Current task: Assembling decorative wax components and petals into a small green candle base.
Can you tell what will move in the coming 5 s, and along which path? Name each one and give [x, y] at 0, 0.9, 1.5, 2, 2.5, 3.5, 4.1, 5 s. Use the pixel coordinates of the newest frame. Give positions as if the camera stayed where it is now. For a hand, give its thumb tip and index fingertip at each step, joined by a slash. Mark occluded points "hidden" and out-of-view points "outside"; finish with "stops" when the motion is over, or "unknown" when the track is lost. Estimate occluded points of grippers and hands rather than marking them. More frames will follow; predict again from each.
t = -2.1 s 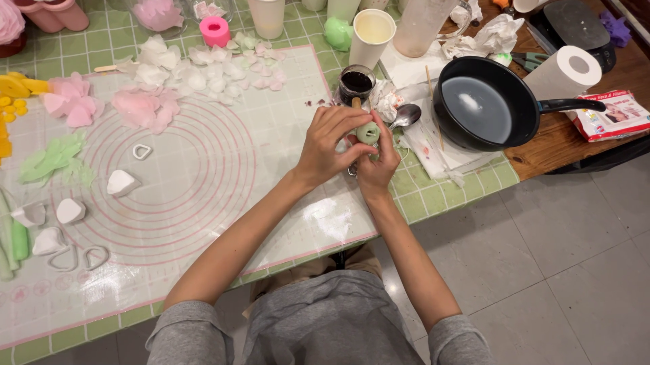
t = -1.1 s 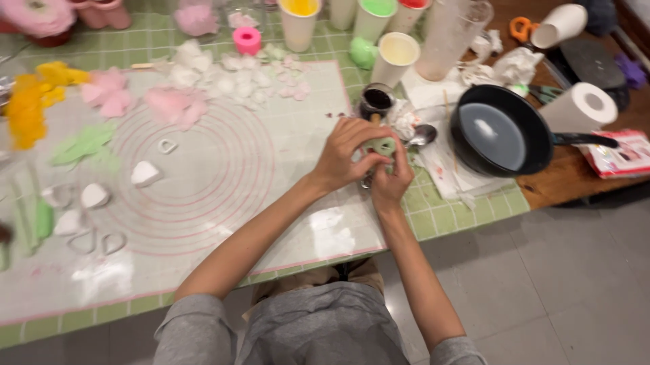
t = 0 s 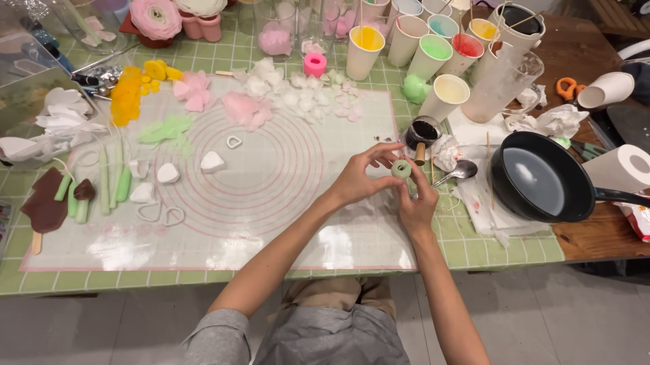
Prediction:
small green wax flower bud: [401, 169] [385, 142] [387, 150] [384, 149] [388, 147] [403, 153] [394, 152] [397, 151]
thin white wax petal: hidden hidden [433, 97] [523, 176] [501, 153] [440, 89] [403, 140] [403, 144]
left hand: [399, 182]/[403, 153] [319, 96]/[327, 96] [437, 88]/[436, 84] [519, 166]/[522, 168] [510, 170]/[515, 171] [438, 99]/[436, 94] [398, 137]/[401, 134] [397, 138]/[402, 134]
right hand: [397, 178]/[408, 157] [376, 152]/[387, 133] [378, 159]/[394, 140] [372, 161]/[390, 138] [377, 157]/[395, 136] [392, 159]/[412, 144] [386, 161]/[406, 135] [388, 158]/[402, 141]

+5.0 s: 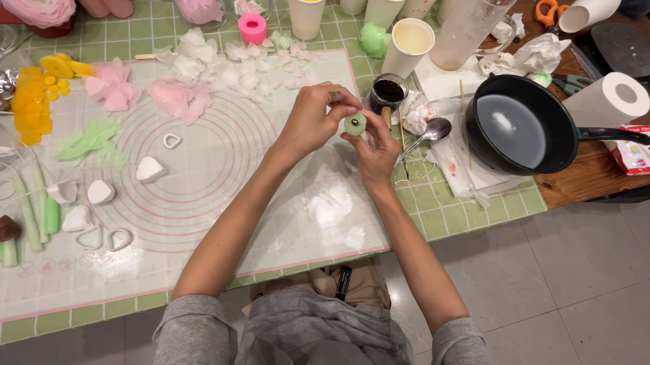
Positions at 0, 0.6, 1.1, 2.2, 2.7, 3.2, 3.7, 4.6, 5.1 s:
small green wax flower bud: [354, 124] [356, 124] [363, 122] [377, 121] [363, 118] [351, 121] [353, 118] [358, 114] [356, 113]
thin white wax petal: [359, 115] [359, 115] [364, 112] [376, 111] hidden hidden hidden hidden hidden
thin white wax petal: hidden hidden hidden hidden hidden [270, 73] [488, 67] [509, 92] [518, 103]
left hand: [351, 109]/[357, 103] [350, 111]/[357, 109] [351, 111]/[359, 106] [361, 119]/[372, 106] [251, 82]/[254, 78] [267, 74]/[267, 68] [479, 58]/[501, 46] [496, 105]/[504, 106] [509, 93]/[531, 96]
right hand: [347, 131]/[360, 110] [348, 132]/[359, 113] [353, 130]/[369, 109] [366, 126]/[386, 111] [351, 128]/[369, 102] [340, 132]/[356, 108] [349, 131]/[369, 112] [346, 125]/[367, 109] [344, 124]/[368, 108]

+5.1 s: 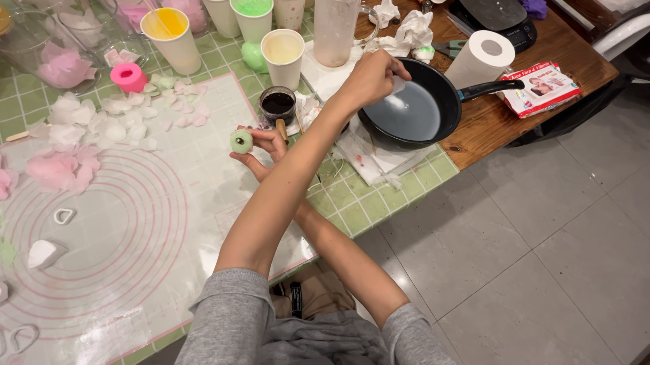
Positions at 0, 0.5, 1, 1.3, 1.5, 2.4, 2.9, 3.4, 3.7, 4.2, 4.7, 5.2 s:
small green wax flower bud: [241, 141] [241, 139] [239, 139] [239, 139] [242, 139] [255, 139] [255, 147] [253, 147] [255, 146] [252, 148] [252, 148] [242, 156]
thin white wax petal: [397, 86] [398, 93] [398, 100] [398, 103] [399, 107] [307, 125] [241, 138] [246, 140] [246, 139] [244, 141] [242, 142] [232, 151]
left hand: [385, 79]/[406, 77] [383, 92]/[388, 87] [385, 95]/[393, 96] [387, 97]/[392, 92] [393, 100]/[393, 97] [214, 86]/[212, 82] [233, 136]/[233, 131] [236, 140]/[239, 135] [233, 141]/[237, 132] [232, 142]/[237, 134] [233, 150]/[242, 134] [226, 158]/[236, 144]
right hand: [233, 155]/[250, 133] [232, 154]/[248, 131] [231, 154]/[252, 123] [231, 154]/[243, 122] [233, 154]/[245, 123] [246, 153]/[261, 132] [244, 162]/[263, 140] [242, 162]/[262, 143] [245, 159]/[264, 141] [248, 159]/[262, 141] [246, 159]/[257, 132] [236, 171]/[255, 128]

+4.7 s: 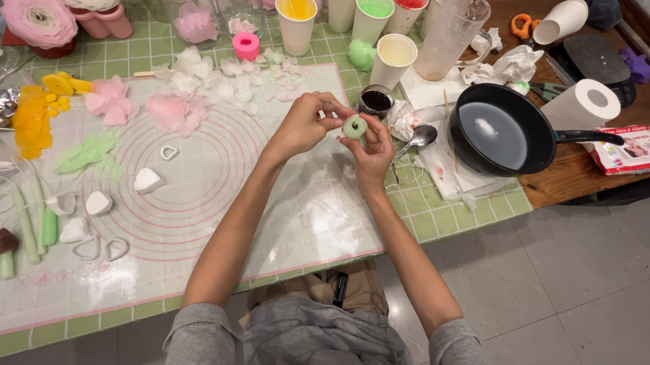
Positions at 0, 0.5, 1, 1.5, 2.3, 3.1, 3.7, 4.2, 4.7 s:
small green wax flower bud: [354, 127] [345, 132] [345, 132] [348, 129] [345, 134] [332, 130] stops
thin white wax petal: [350, 119] [340, 125] [340, 126] [341, 125] hidden hidden hidden hidden hidden
left hand: [340, 123]/[353, 112] [333, 129]/[345, 119] [333, 129]/[345, 119] [336, 124]/[346, 117] [351, 152]/[347, 123] [335, 145]/[333, 122] [338, 150]/[337, 119] [336, 148]/[338, 125] [335, 148]/[337, 126]
right hand: [344, 136]/[361, 115] [334, 143]/[364, 110] [334, 142]/[349, 120] [337, 140]/[350, 117] [338, 144]/[350, 123] [333, 142]/[336, 119] [336, 143]/[342, 122] stops

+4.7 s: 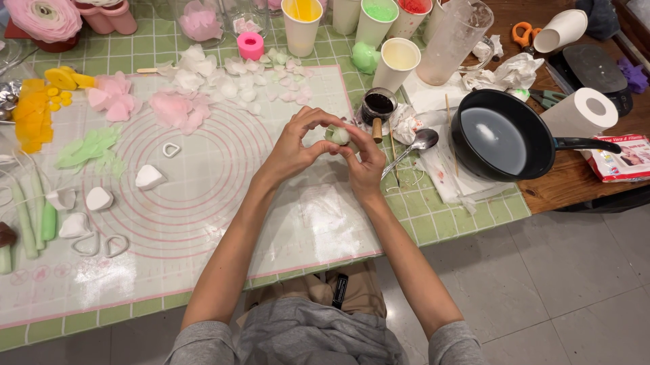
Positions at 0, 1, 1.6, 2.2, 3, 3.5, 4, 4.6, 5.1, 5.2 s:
small green wax flower bud: [338, 135] [335, 135] [356, 128] [366, 137] [360, 134] [357, 135] [350, 132] [352, 129] [349, 123] [348, 123]
thin white wax petal: hidden hidden hidden hidden hidden hidden hidden [322, 38] [488, 126] [491, 138]
left hand: [338, 150]/[340, 128] [335, 148]/[342, 126] [355, 144]/[348, 117] [362, 153]/[360, 126] [358, 149]/[355, 123] [320, 125]/[308, 103] [256, 77]/[250, 72] [322, 34]/[320, 28] [482, 115]/[486, 117] [486, 126]/[492, 124]
right hand: [338, 145]/[346, 125] [335, 145]/[340, 127] [348, 137]/[358, 115] [356, 139]/[367, 121] [353, 140]/[359, 122] [341, 140]/[356, 126] [336, 141]/[347, 124] [339, 141]/[349, 120] [349, 132]/[338, 124] [347, 133]/[339, 121]

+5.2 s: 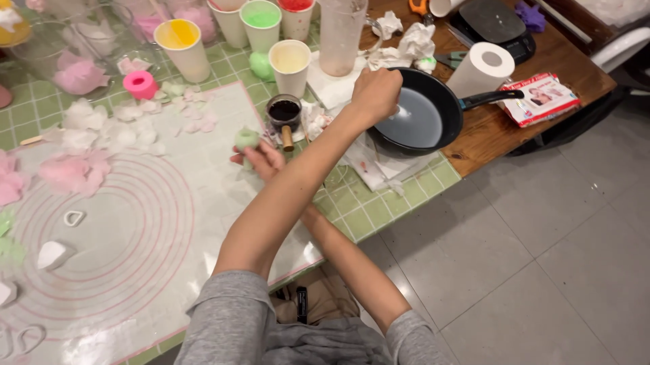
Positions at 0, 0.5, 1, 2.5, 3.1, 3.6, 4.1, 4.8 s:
small green wax flower bud: [247, 140] [234, 150] [248, 147] [248, 150] [241, 152] [243, 150] [243, 152] [256, 143]
thin white wax petal: [395, 115] [401, 117] [408, 120] [238, 141] [235, 144] [238, 142] [242, 144] hidden
left hand: [388, 104]/[391, 101] [386, 105]/[394, 104] [395, 119]/[399, 118] [233, 141]/[236, 138] [230, 146]/[232, 142] [232, 143]/[235, 137] [232, 143]/[234, 137] [226, 148]/[228, 128]
right hand: [247, 151]/[239, 140] [237, 161]/[233, 145] [246, 160]/[251, 138] [247, 161]/[258, 136] [246, 163]/[248, 139] [243, 164]/[246, 136] [244, 164]/[247, 137] [254, 155]/[262, 125]

